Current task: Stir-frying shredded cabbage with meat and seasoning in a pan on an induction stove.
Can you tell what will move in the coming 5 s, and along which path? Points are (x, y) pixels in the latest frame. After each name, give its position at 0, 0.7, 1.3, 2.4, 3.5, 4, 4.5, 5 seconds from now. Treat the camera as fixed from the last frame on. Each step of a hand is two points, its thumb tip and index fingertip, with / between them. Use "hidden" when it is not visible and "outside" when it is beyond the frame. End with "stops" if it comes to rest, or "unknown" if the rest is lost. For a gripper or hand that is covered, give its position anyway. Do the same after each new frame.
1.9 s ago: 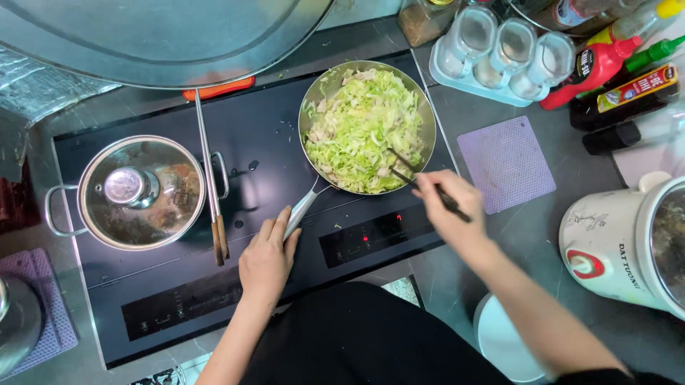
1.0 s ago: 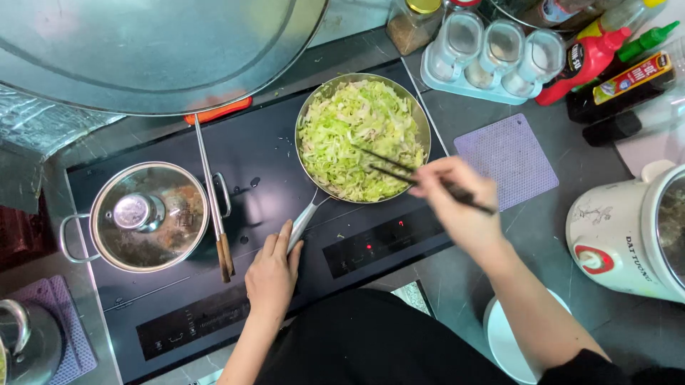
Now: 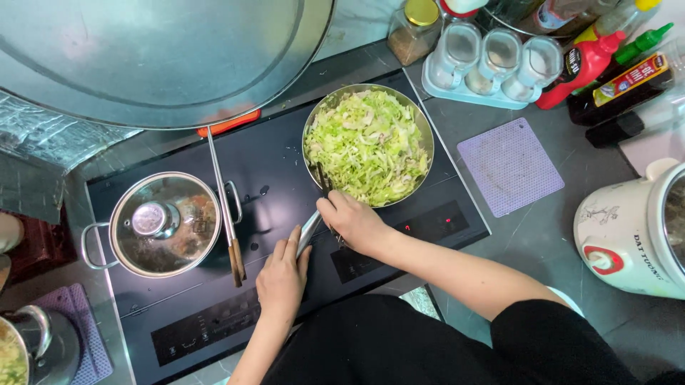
pair of black chopsticks: (327, 201) (359, 178) (359, 183) (354, 171) (419, 218) (416, 217) (417, 212) (414, 200)
left hand: (308, 248)/(297, 226) (310, 249)/(298, 227) (311, 249)/(299, 226) (312, 249)/(300, 226) (328, 151)/(322, 144) (337, 151)/(328, 148) (331, 129)/(324, 127) (303, 115)/(301, 114)
right hand: (328, 219)/(329, 212) (354, 191)/(352, 181) (352, 190)/(353, 180) (343, 165)/(351, 166) (416, 220)/(424, 217) (413, 219)/(420, 215) (411, 211)/(420, 208) (408, 200)/(417, 201)

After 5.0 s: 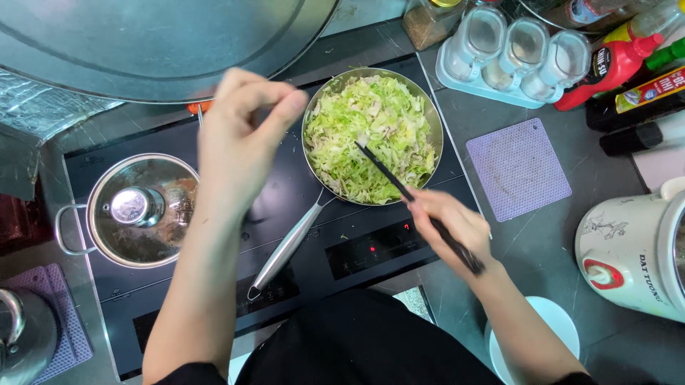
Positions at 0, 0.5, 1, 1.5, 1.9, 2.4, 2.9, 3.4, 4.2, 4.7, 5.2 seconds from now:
pair of black chopsticks: (418, 206) (435, 186) (383, 158) (352, 222) (325, 157) (430, 169) (435, 192) (462, 146) (475, 130) (413, 116) (453, 127)
shredded cabbage with meat: (370, 137) (370, 137) (356, 148) (362, 149) (363, 139) (357, 144) (367, 142) stops
left hand: (301, 105)/(299, 102) (244, 365)/(239, 352) (291, 304)/(293, 284) (306, 246)/(288, 215) (303, 233)/(289, 212) (305, 231)/(292, 209) (306, 246)/(300, 209) stops
right hand: (412, 206)/(421, 208) (433, 177)/(430, 175) (381, 157)/(376, 153) (338, 219)/(328, 202) (325, 173)/(318, 145) (430, 161)/(423, 150) (430, 184)/(426, 181) (457, 127)/(450, 138) (477, 124)/(472, 123) (398, 115)/(397, 115) (446, 119)/(447, 122)

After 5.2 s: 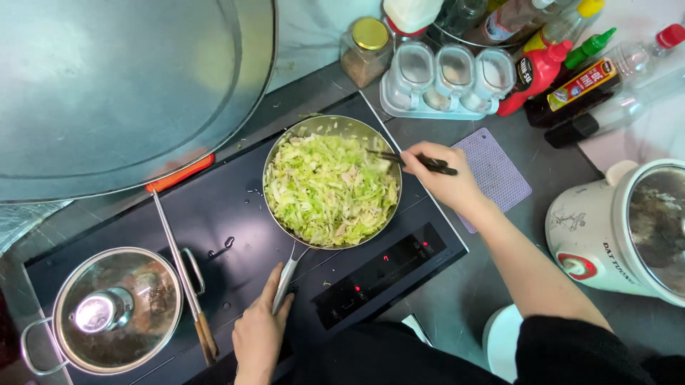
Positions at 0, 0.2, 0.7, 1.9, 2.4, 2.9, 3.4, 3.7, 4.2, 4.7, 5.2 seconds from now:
pair of black chopsticks: (413, 161) (425, 156) (396, 177) (396, 181) (417, 172) (332, 132) (321, 138) (222, 170) (369, 264) (355, 261) (399, 201)
shredded cabbage with meat: (331, 188) (331, 187) (333, 185) (344, 192) (344, 192) (330, 191) (336, 200) (326, 211) (326, 195) (331, 190) (329, 182)
left hand: (292, 298)/(278, 264) (293, 298)/(279, 265) (286, 311)/(264, 271) (352, 134)/(346, 130) (345, 145)/(342, 137) (292, 285)/(284, 273) (287, 317)/(264, 294) (285, 315)/(263, 290) (276, 314)/(261, 289) (279, 317)/(265, 292) (279, 318)/(267, 293)
right hand: (405, 156)/(407, 157) (417, 150)/(416, 152) (392, 176)/(391, 173) (384, 178)/(386, 170) (410, 169)/(406, 163) (328, 133)/(329, 131) (302, 134)/(316, 139) (208, 179)/(221, 170) (359, 275)/(361, 268) (347, 260)/(348, 258) (389, 204)/(386, 200)

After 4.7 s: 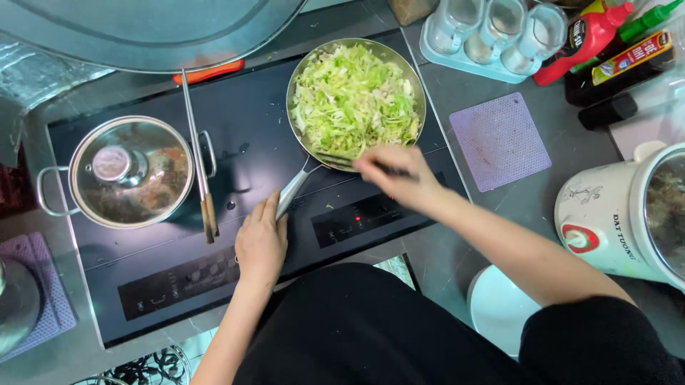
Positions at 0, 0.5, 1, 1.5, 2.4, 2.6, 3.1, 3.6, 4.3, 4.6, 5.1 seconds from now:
pair of black chopsticks: (367, 166) (418, 129) (456, 122) (432, 134) (390, 162) (484, 131) (448, 93) (380, 144) (339, 174) (381, 154) (447, 60)
right hand: (360, 162)/(361, 162) (407, 130)/(405, 126) (444, 140)/(439, 134) (420, 137)/(418, 136) (380, 164)/(378, 159) (451, 121)/(446, 125) (449, 82)/(446, 87) (375, 143)/(373, 136) (335, 179)/(338, 174) (374, 158)/(373, 150) (449, 47)/(447, 48)

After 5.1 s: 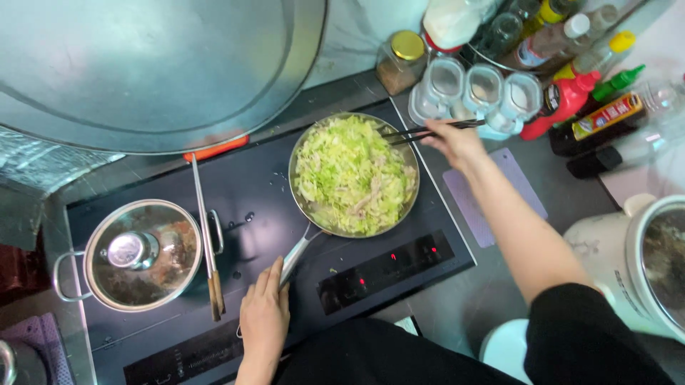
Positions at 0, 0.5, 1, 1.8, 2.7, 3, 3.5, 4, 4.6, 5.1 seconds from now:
pair of black chopsticks: (432, 130) (420, 128) (405, 128) (381, 179) (344, 245) (401, 235) (451, 233) (425, 221) (395, 230) (333, 179)
right hand: (433, 120)/(431, 120) (413, 120)/(410, 123) (401, 114)/(401, 120) (364, 183)/(366, 182) (332, 240)/(344, 244) (395, 242)/(392, 236) (458, 218)/(453, 225) (441, 208)/(433, 212) (383, 234)/(380, 227) (318, 170)/(321, 180)

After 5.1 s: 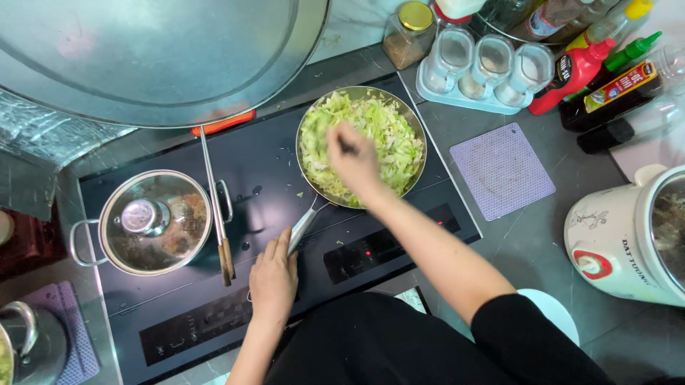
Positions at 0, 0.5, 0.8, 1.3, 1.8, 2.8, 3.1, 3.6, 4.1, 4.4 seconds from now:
pair of black chopsticks: (344, 143) (420, 166) (381, 180) (381, 208) (395, 191) (390, 109) (400, 116) (398, 141) (362, 109) (358, 113)
right hand: (329, 133)/(332, 145) (405, 156)/(402, 160) (375, 166)/(371, 169) (383, 198)/(377, 197) (398, 178)/(397, 186) (386, 96)/(384, 103) (395, 103)/(395, 113) (393, 130)/(390, 136) (361, 95)/(361, 107) (358, 98)/(357, 109)

